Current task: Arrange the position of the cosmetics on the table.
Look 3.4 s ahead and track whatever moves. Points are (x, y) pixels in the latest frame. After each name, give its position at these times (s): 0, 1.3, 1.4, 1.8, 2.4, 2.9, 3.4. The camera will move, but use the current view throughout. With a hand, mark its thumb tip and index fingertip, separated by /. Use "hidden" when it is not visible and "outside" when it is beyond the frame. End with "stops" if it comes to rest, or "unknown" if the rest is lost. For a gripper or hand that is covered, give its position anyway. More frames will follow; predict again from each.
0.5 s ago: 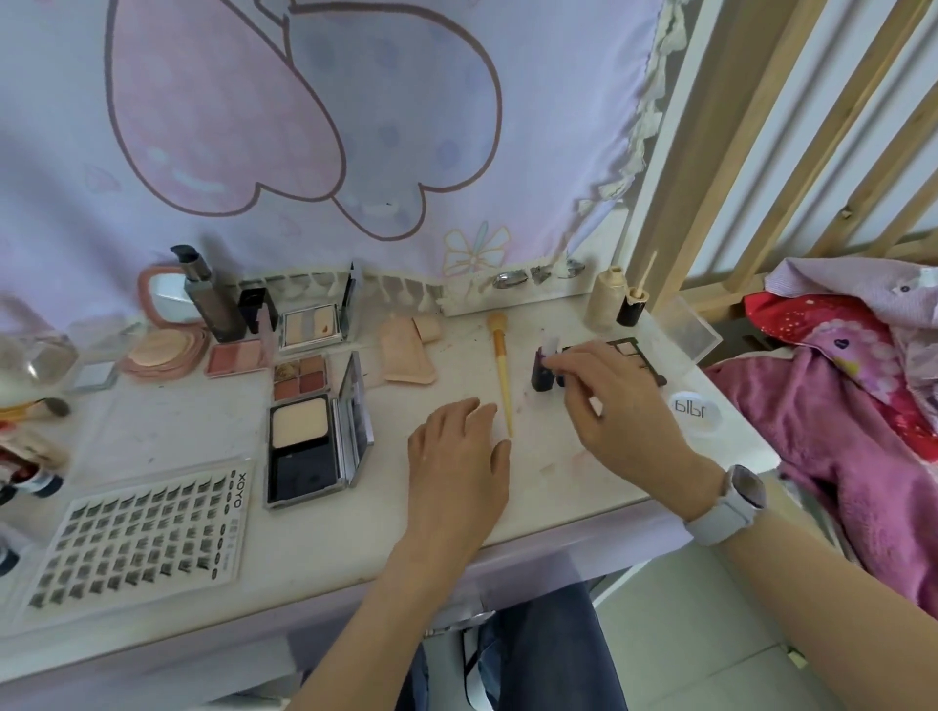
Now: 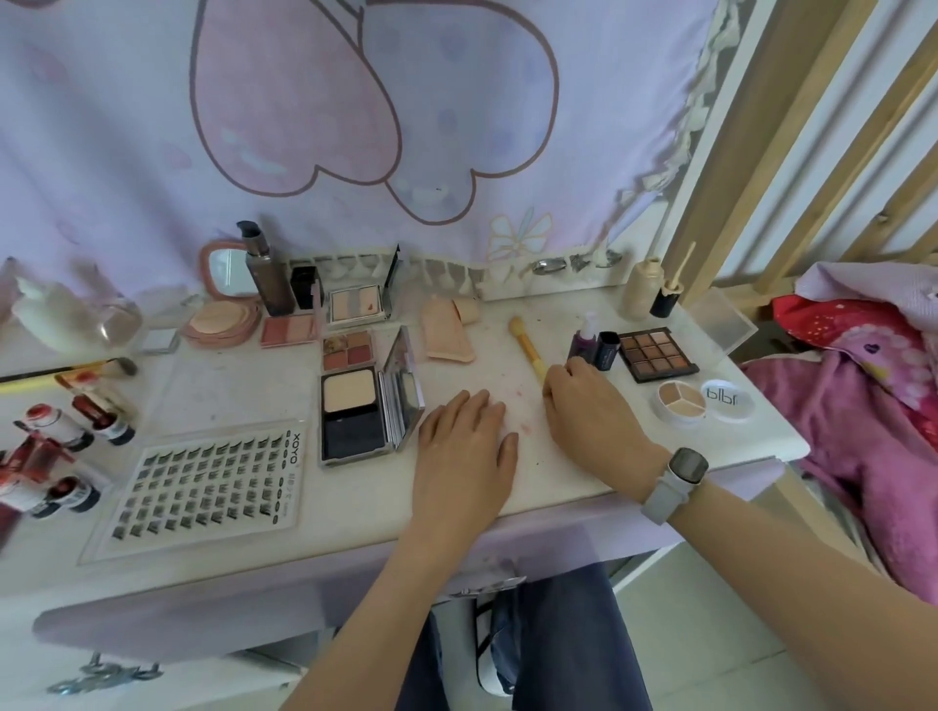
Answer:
yellow-handled makeup brush: (536, 364) (77, 287) (49, 276) (26, 263) (21, 358) (33, 384) (34, 388)
left hand: (508, 431)/(498, 401) outside outside outside outside outside outside
right hand: (552, 384)/(549, 382) (115, 278)/(92, 287) (108, 268)/(71, 294) outside/(8, 267) (44, 358)/(22, 358) (39, 373)/(47, 371) (136, 390)/(150, 375)

